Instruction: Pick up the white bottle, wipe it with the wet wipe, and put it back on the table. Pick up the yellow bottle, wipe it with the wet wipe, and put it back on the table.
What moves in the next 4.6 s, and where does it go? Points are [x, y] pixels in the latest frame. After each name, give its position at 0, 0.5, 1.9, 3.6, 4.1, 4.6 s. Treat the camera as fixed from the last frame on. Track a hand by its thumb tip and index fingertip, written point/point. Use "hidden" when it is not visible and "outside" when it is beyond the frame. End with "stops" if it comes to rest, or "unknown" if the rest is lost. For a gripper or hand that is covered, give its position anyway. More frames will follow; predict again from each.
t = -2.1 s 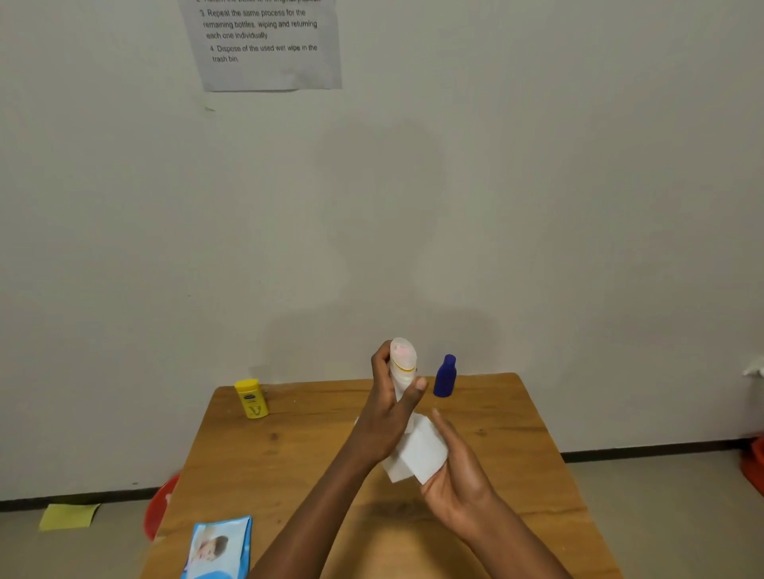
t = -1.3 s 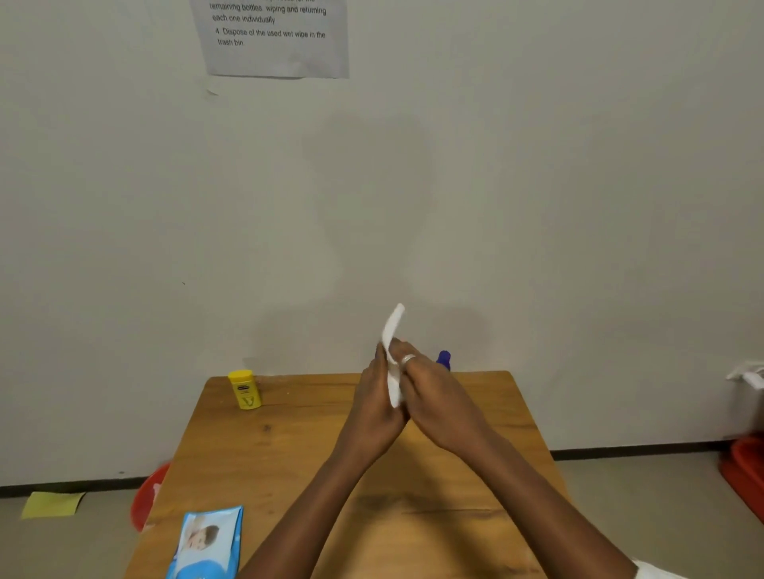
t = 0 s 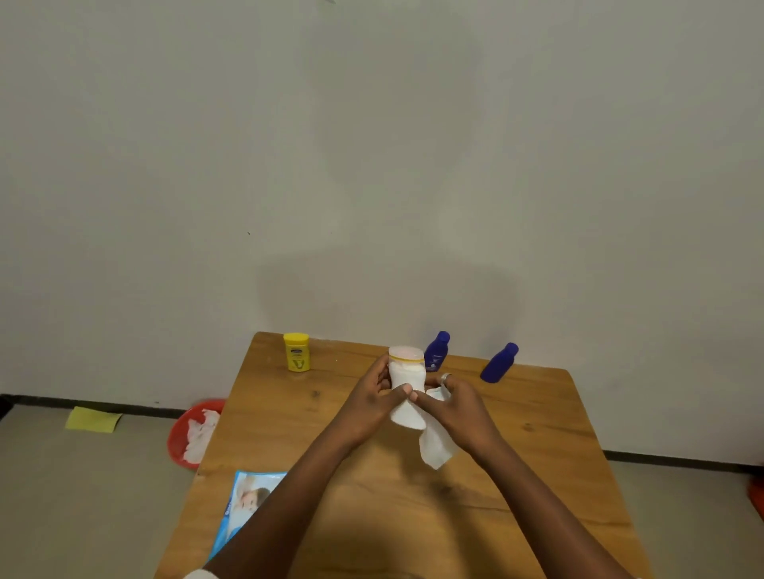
white bottle with pale pink cap: [407, 384] [385, 350] [377, 353] stops
white wet wipe: [436, 438] [409, 385] [437, 434] [504, 435] [561, 432] [556, 426]
left hand: [409, 387]/[406, 356] [383, 352]/[381, 336] [311, 359]/[289, 330] [480, 420]/[487, 413] [545, 427]/[555, 426] [544, 428]/[552, 422]
right hand: [410, 390]/[414, 380] [388, 354]/[395, 351] [428, 418]/[429, 417] [509, 490]/[517, 423] [553, 496]/[588, 422] [546, 496]/[583, 425]

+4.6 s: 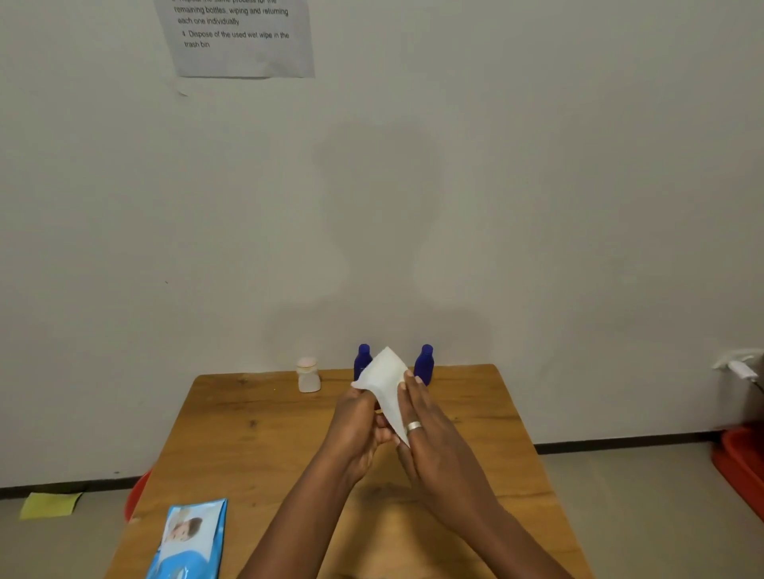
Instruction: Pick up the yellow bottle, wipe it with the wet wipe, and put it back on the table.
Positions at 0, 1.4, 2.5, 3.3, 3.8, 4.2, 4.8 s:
white wet wipe: [386, 384] [347, 418] [406, 472] [366, 398] [402, 424] [339, 447] [249, 370]
yellow bottle: hidden [359, 378] [397, 393] [365, 417] [350, 429] [312, 454] [231, 372]
left hand: [383, 390]/[394, 385] [350, 347]/[389, 346] [431, 377]/[403, 361] [393, 405]/[385, 389] [376, 408]/[350, 391] [317, 444]/[311, 421] [221, 374]/[228, 366]
right hand: [385, 444]/[403, 379] [335, 446]/[349, 381] [407, 434]/[394, 433] [381, 416]/[370, 373] [413, 411]/[404, 398] [316, 448]/[316, 439] [239, 374]/[244, 372]

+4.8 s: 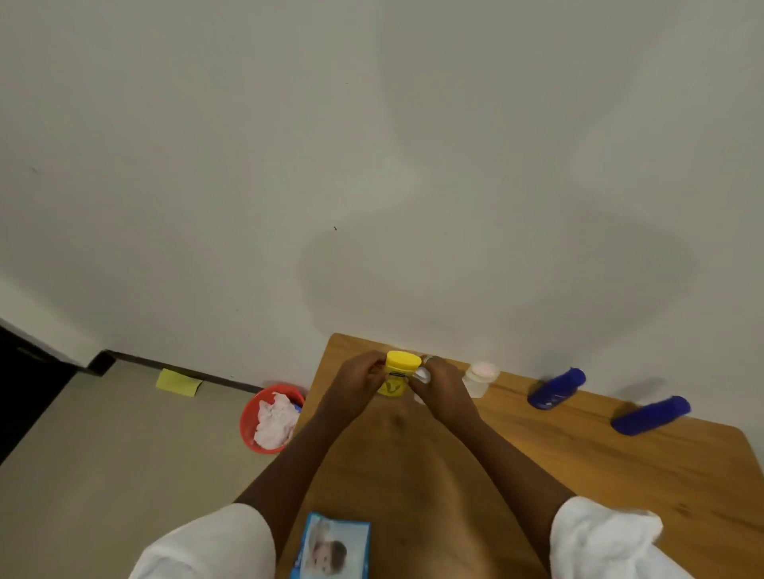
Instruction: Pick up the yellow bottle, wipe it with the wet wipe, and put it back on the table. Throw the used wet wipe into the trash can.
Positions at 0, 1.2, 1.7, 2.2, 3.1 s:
white wet wipe: [421, 377] [399, 451] outside [253, 496] [246, 414]
yellow bottle: [398, 372] [389, 359] [389, 359] [389, 359] hidden
left hand: [384, 372]/[391, 360] [415, 455]/[398, 409] outside outside [231, 420]/[236, 411]
right hand: [408, 379]/[414, 378] [431, 426]/[396, 428] outside outside [254, 405]/[261, 409]

